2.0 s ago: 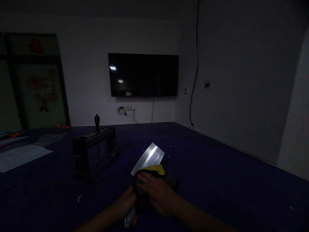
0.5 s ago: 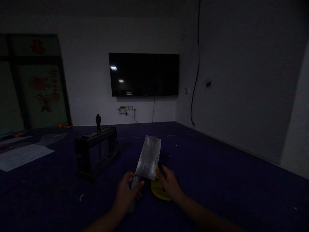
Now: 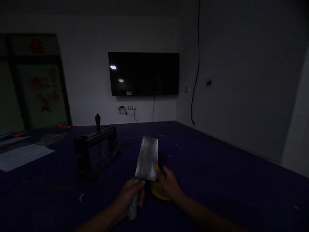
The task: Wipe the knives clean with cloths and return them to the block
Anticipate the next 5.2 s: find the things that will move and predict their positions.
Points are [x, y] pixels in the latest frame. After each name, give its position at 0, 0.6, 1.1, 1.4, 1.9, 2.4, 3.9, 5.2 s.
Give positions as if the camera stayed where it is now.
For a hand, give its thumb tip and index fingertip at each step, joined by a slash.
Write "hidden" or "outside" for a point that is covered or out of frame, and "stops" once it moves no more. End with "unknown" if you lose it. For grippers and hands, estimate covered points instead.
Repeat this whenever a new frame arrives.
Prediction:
steel cleaver with marbled handle: [146, 165] [141, 165] [140, 166] [140, 165] [141, 166] [139, 167] [145, 170] [150, 175]
yellow and gray cloth: [159, 185] [155, 179] [154, 180] [153, 180] [155, 180] [153, 181] [159, 177] [164, 170]
left hand: [145, 180]/[144, 191] [140, 178]/[139, 192] [141, 179]/[141, 187] [140, 178]/[138, 186] [141, 183]/[138, 193] [140, 178]/[137, 189] [143, 186]/[138, 199] [145, 192]/[143, 199]
right hand: [155, 170]/[153, 168] [156, 182]/[146, 171] [158, 188]/[144, 176] [157, 191]/[143, 181] [159, 185]/[147, 171] [156, 190]/[144, 183] [163, 176]/[153, 164] [162, 166]/[160, 154]

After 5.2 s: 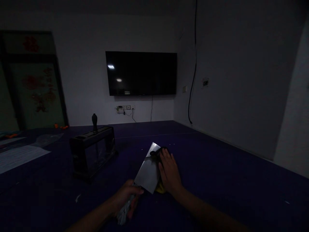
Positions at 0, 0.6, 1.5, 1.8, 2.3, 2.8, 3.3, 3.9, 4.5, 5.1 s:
steel cleaver with marbled handle: [147, 174] [144, 169] [147, 173] [147, 173] [144, 170] [143, 166] [144, 166] [147, 174] [148, 174] [146, 172]
yellow and gray cloth: [161, 169] [157, 169] [161, 169] [161, 169] [157, 169] [152, 176] [154, 178] [159, 174] [161, 169] [160, 167]
left hand: [143, 191]/[141, 198] [142, 185]/[136, 197] [142, 191]/[139, 199] [142, 192]/[141, 198] [141, 186]/[138, 196] [140, 182]/[138, 192] [140, 182]/[142, 185] [143, 192]/[143, 197] [143, 193]/[139, 201] [142, 190]/[142, 196]
right hand: [160, 164]/[158, 152] [155, 173]/[151, 162] [159, 164]/[158, 153] [159, 164]/[157, 154] [155, 171]/[151, 160] [152, 186]/[145, 175] [150, 195]/[141, 183] [156, 168]/[152, 157] [156, 169]/[154, 156] [157, 167]/[156, 156]

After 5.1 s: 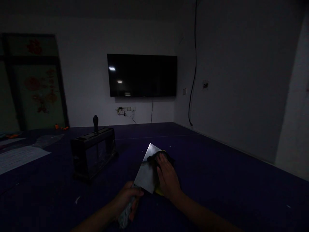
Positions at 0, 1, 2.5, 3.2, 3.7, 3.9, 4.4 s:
steel cleaver with marbled handle: [146, 174] hidden [152, 160] [150, 180] [152, 182] stops
yellow and gray cloth: [160, 169] [153, 178] [155, 174] [161, 170] [164, 169] stops
right hand: [157, 169]/[156, 158] [145, 205]/[136, 185] [148, 188]/[140, 173] [155, 171]/[152, 157] [159, 166]/[158, 153] stops

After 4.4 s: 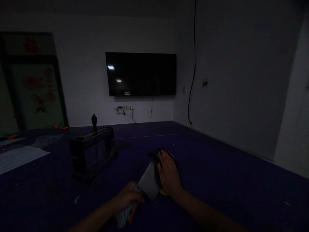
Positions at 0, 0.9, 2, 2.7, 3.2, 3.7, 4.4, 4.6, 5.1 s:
steel cleaver with marbled handle: [151, 180] [146, 178] [142, 164] [137, 167] [136, 166] [136, 166] [138, 164] [138, 164] [141, 164]
yellow and gray cloth: [164, 168] [159, 169] [152, 175] stops
left hand: [142, 200]/[141, 201] [142, 196]/[142, 198] [137, 181]/[139, 190] [136, 182]/[133, 192] [135, 182]/[135, 186] [135, 181]/[132, 194] unknown
right hand: [158, 166]/[158, 153] [151, 176]/[146, 162] [144, 196]/[133, 181] [148, 186]/[143, 175] [147, 196]/[139, 185] [148, 187]/[143, 177] [145, 189]/[140, 177] [148, 183]/[143, 172] [145, 197]/[135, 180]

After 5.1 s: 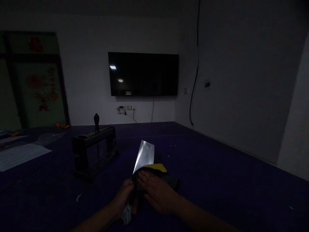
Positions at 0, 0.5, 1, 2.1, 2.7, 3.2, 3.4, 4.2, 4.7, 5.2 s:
steel cleaver with marbled handle: [143, 164] [142, 163] [142, 163] [143, 162] [148, 161] [145, 160] [145, 160] [151, 160] [145, 160] [145, 160]
left hand: [139, 180]/[142, 187] [139, 181]/[140, 192] [140, 184]/[138, 194] [140, 188]/[140, 191] [141, 182]/[143, 197] [141, 190]/[141, 193] [141, 190]/[141, 192] [139, 183]/[140, 205] [141, 190]/[141, 195] [142, 190]/[141, 194]
right hand: [146, 197]/[137, 181] [147, 193]/[139, 178] [148, 191]/[141, 176] [149, 184]/[144, 170] [146, 198]/[136, 180] [148, 184]/[143, 169] [149, 183]/[144, 168] [146, 198]/[135, 180] [147, 184]/[143, 169] [148, 186]/[143, 170]

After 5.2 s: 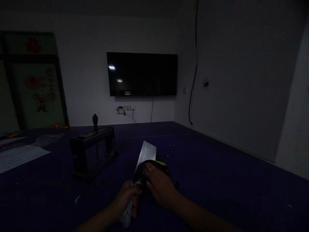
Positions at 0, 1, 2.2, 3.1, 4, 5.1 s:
steel cleaver with marbled handle: [145, 160] [148, 158] [155, 155] [146, 178] [145, 170] [146, 174]
left hand: [142, 189]/[140, 194] [143, 191]/[142, 195] [144, 195]/[144, 195] [144, 197]/[144, 197] [142, 191]/[141, 195] [142, 193]/[142, 195]
right hand: [147, 185]/[142, 170] [146, 186]/[140, 170] [148, 181]/[143, 166] [151, 177]/[147, 163] [151, 173]/[150, 161] [152, 171]/[151, 160]

